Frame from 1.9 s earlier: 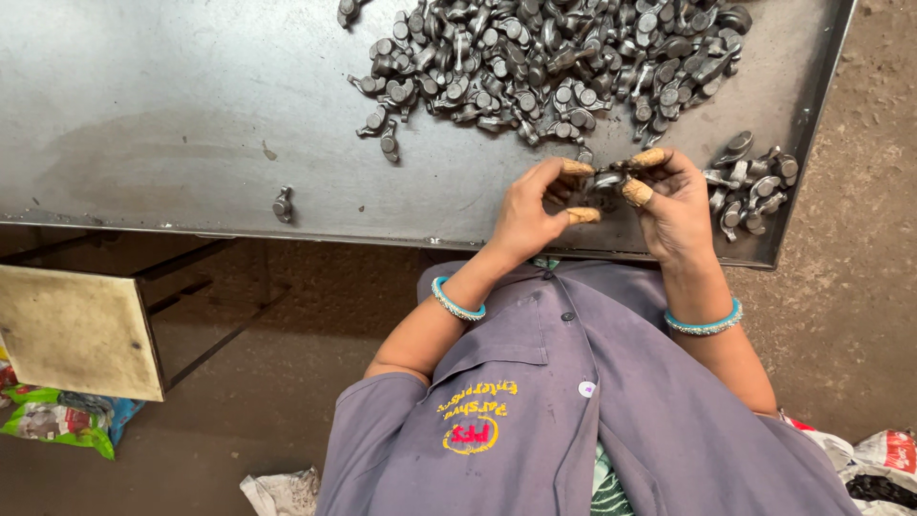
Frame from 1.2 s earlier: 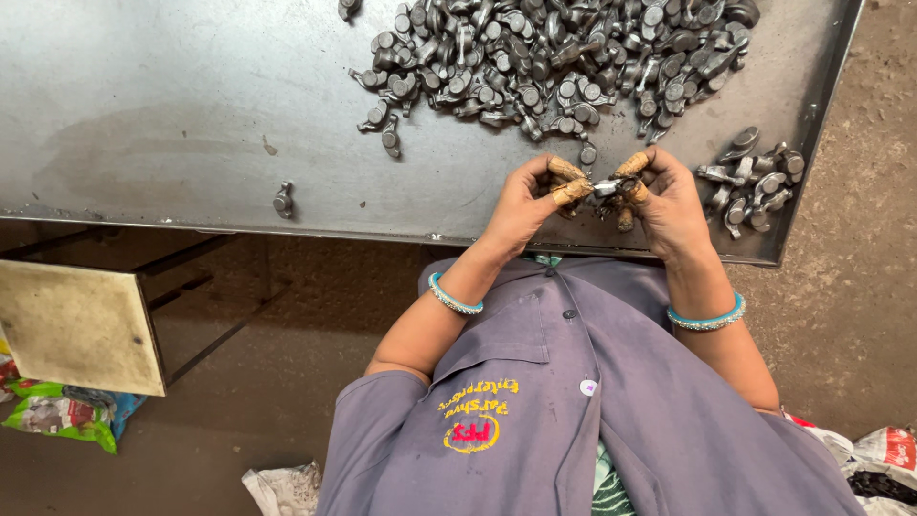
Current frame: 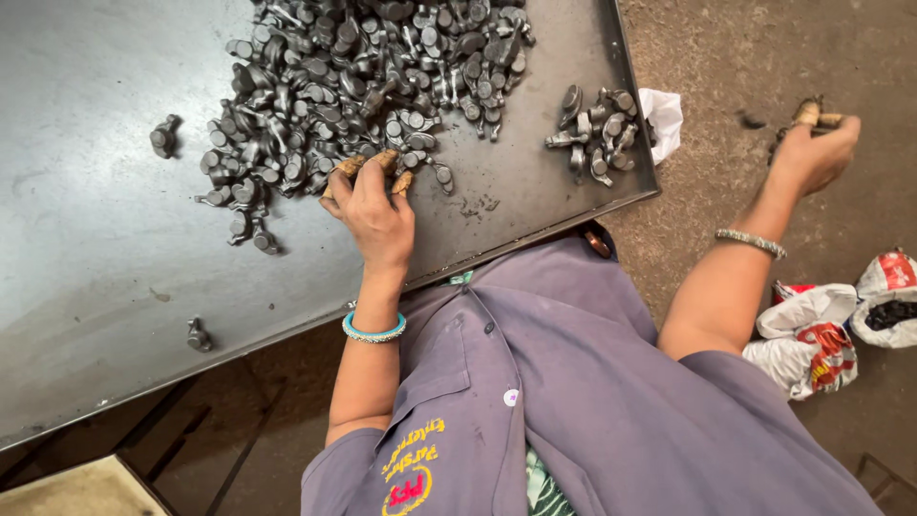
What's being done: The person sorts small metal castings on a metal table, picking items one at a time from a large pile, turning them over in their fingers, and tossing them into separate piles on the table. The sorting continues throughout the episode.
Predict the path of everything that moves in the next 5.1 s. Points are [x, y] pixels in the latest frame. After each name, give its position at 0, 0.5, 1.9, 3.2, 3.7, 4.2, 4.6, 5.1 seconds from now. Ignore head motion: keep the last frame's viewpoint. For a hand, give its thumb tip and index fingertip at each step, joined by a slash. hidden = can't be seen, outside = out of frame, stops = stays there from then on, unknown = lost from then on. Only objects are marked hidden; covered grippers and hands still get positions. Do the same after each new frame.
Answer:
small metal casting: [444, 178] [444, 178] [464, 166] hidden hidden hidden hidden hidden
small metal casting: hidden hidden hidden hidden hidden [425, 180] [494, 148] hidden
small metal casting: hidden hidden hidden hidden hidden hidden [436, 183] [482, 173]
left hand: [391, 193]/[388, 163] [427, 177]/[402, 164] [413, 195]/[370, 142] [442, 197]/[406, 158] [453, 198]/[419, 164] [412, 204]/[368, 171] [447, 199]/[414, 170] [474, 192]/[465, 176]
right hand: [814, 77]/[838, 97] [559, 119]/[567, 104] [477, 168]/[486, 138] [494, 169]/[492, 139] [500, 169]/[498, 149] [460, 200]/[440, 204] [503, 149]/[503, 135] [501, 155]/[500, 135]

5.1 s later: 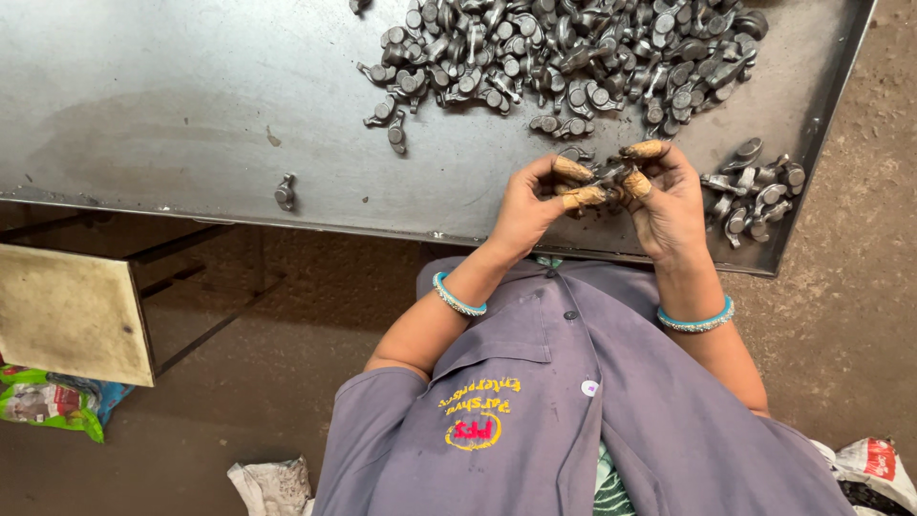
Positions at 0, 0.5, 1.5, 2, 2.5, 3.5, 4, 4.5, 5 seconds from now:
small metal casting: [606, 178] [594, 198] hidden hidden hidden hidden hidden hidden hidden
small metal casting: hidden [585, 170] [587, 187] [608, 179] [599, 199] hidden hidden hidden hidden
small metal casting: [576, 153] [576, 153] [576, 153] [576, 153] [576, 153] [629, 174] [707, 50] hidden hidden
small metal casting: hidden hidden hidden hidden hidden [584, 137] [584, 137] [590, 163] [603, 187]
small metal casting: hidden hidden hidden hidden hidden hidden [557, 138] [559, 143] [569, 160]
left hand: [592, 192]/[591, 172] [560, 172]/[563, 165] [547, 164]/[554, 145] [586, 198]/[581, 159] [567, 191]/[567, 180] [557, 156]/[566, 124] [557, 179]/[566, 156] [538, 166]/[530, 128] [561, 173]/[562, 146]
right hand: [631, 171]/[640, 152] [607, 185]/[613, 175] [604, 208]/[596, 189] [626, 192]/[644, 158] [617, 185]/[629, 168] [639, 178]/[638, 156] [652, 131]/[673, 102] [600, 175]/[608, 151] [619, 192]/[617, 172]

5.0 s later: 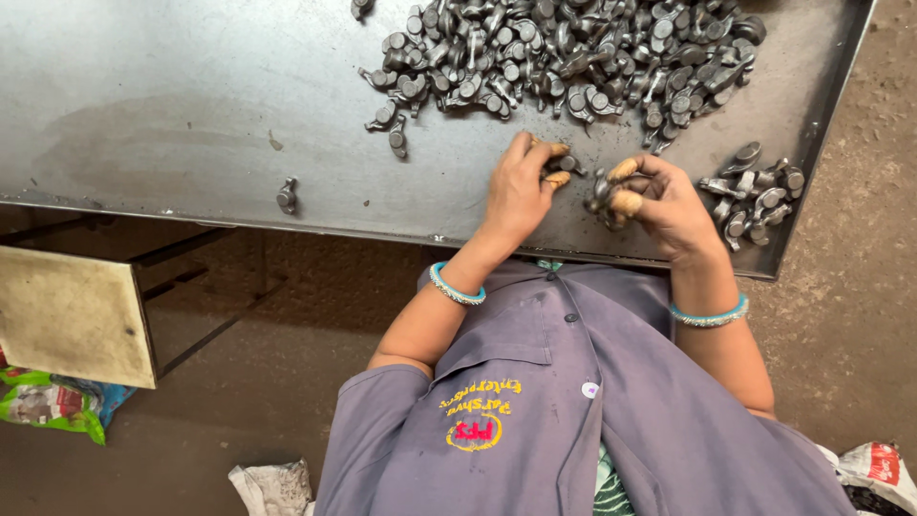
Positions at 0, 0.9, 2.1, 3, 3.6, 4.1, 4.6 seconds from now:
small metal casting: [569, 163] [596, 177] hidden hidden hidden hidden hidden
small metal casting: hidden hidden hidden [616, 177] [594, 196] hidden hidden
small metal casting: hidden hidden hidden hidden [580, 157] [581, 161] [603, 172]
left hand: [561, 176]/[562, 150] [586, 201]/[573, 164] [419, 162]/[401, 76] [570, 189]/[570, 129] [572, 184]/[573, 168] [538, 161]/[534, 141] [544, 180]/[546, 152]
right hand: [618, 196]/[617, 175] [619, 179]/[630, 154] [534, 109]/[534, 65] [634, 182]/[650, 159] [607, 194]/[608, 180] [575, 185]/[597, 145] [605, 185]/[614, 157]

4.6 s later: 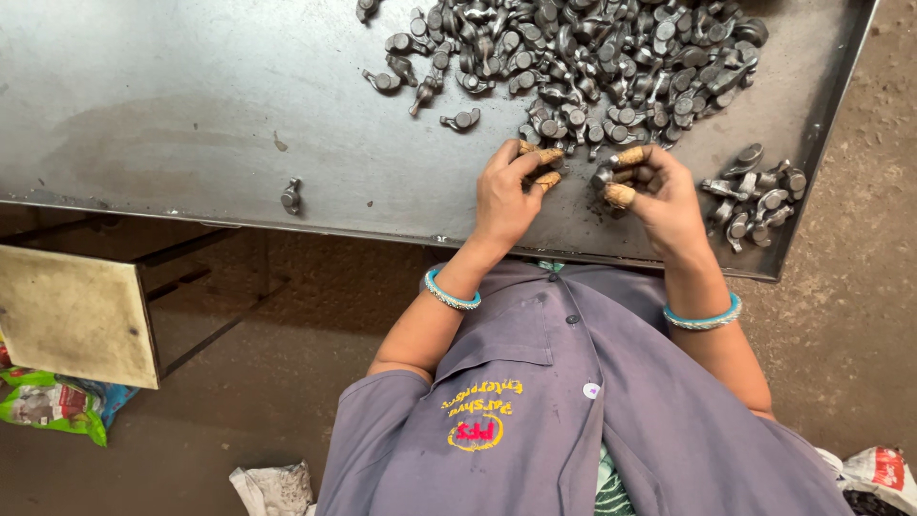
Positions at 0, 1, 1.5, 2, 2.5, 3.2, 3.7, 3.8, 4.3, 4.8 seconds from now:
small metal casting: hidden hidden hidden hidden [588, 159] [595, 182] hidden hidden hidden hidden
left hand: [546, 182]/[549, 154] [557, 160]/[560, 146] [571, 167]/[584, 149] [536, 150]/[533, 134] [573, 182]/[557, 145] [556, 170]/[555, 150] [524, 144]/[513, 120] [525, 143]/[511, 119] [576, 193]/[575, 170] [560, 190]/[568, 172]
right hand: [607, 186]/[616, 159] [587, 189]/[609, 171] [612, 184]/[606, 178] [574, 129]/[592, 95] [598, 169]/[616, 131] [623, 172]/[625, 158] [569, 151]/[582, 109] [572, 150]/[582, 116] [614, 181]/[621, 155] [608, 192]/[615, 169]

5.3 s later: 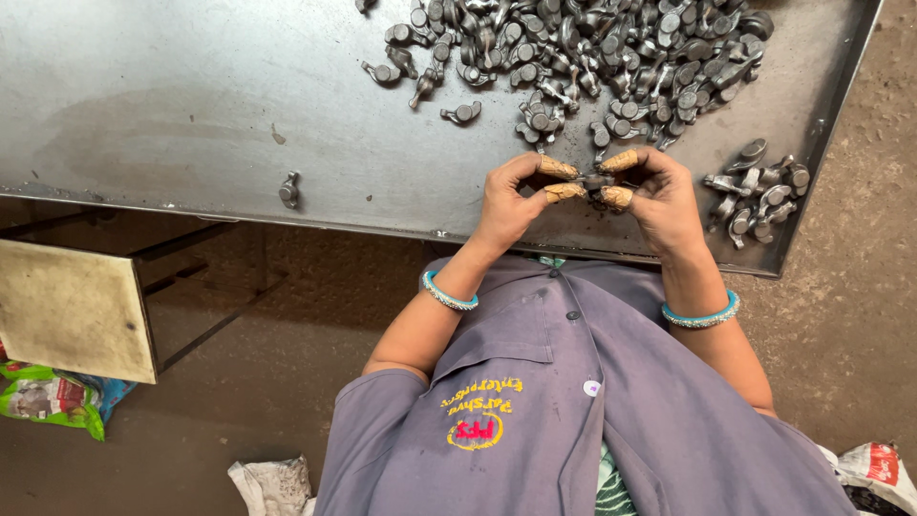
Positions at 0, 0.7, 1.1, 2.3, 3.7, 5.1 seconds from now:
small metal casting: [596, 181] [819, 100] [827, 106] stops
pile of metal castings: [590, 60] [590, 60] [593, 52] [558, 61] stops
left hand: [563, 187]/[567, 169] [547, 164]/[526, 97] [545, 164]/[527, 105] [515, 139]/[498, 95] [532, 147]/[521, 120] [583, 193]/[578, 165]
right hand: [607, 191]/[614, 166] [802, 114]/[847, 107] [706, 137]/[749, 28] [606, 155]/[639, 116] [657, 136]/[677, 106] [647, 163]/[659, 151]

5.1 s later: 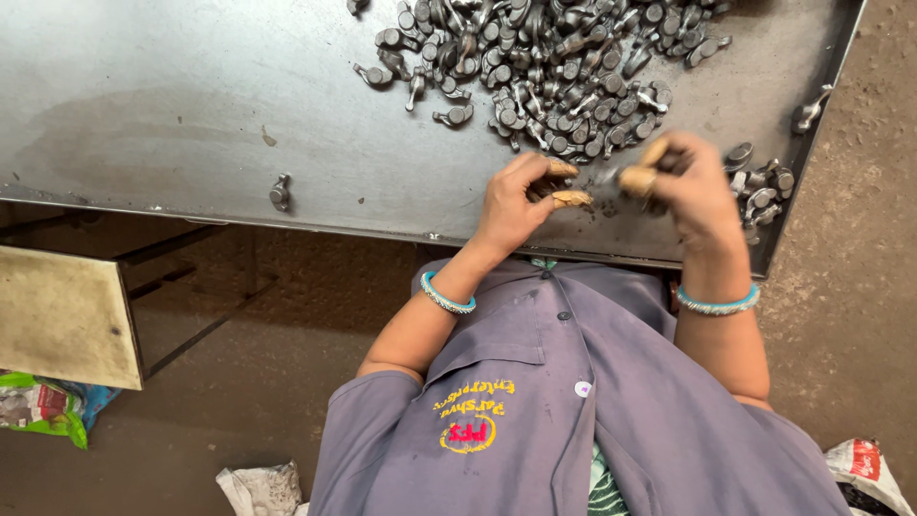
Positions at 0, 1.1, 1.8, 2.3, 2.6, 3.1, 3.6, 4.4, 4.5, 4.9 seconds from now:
small metal casting: hidden hidden hidden [581, 181] [622, 169] [648, 156] hidden hidden hidden hidden
small metal casting: hidden [644, 135] [644, 135] [644, 135] [644, 135] [644, 135] [631, 151] hidden hidden hidden
small metal casting: hidden [557, 177] [556, 178] [555, 181] [554, 183] [553, 184] [565, 178] [587, 192] [599, 191] hidden
left hand: [575, 195]/[569, 168] [542, 189]/[549, 162] [540, 190]/[547, 165] [545, 192]/[549, 166] [545, 193]/[548, 168] [550, 194]/[551, 167] [571, 193]/[567, 164] [569, 184]/[571, 172] [563, 182]/[565, 167] [532, 156]/[530, 142]
right hand: [637, 166]/[649, 155] [640, 184]/[641, 167] [600, 165]/[602, 141] [591, 195]/[606, 172] [636, 173]/[629, 155] [641, 166]/[650, 145] [628, 160]/[645, 144] [599, 186]/[598, 176] [610, 174]/[611, 159] [582, 166]/[563, 136]

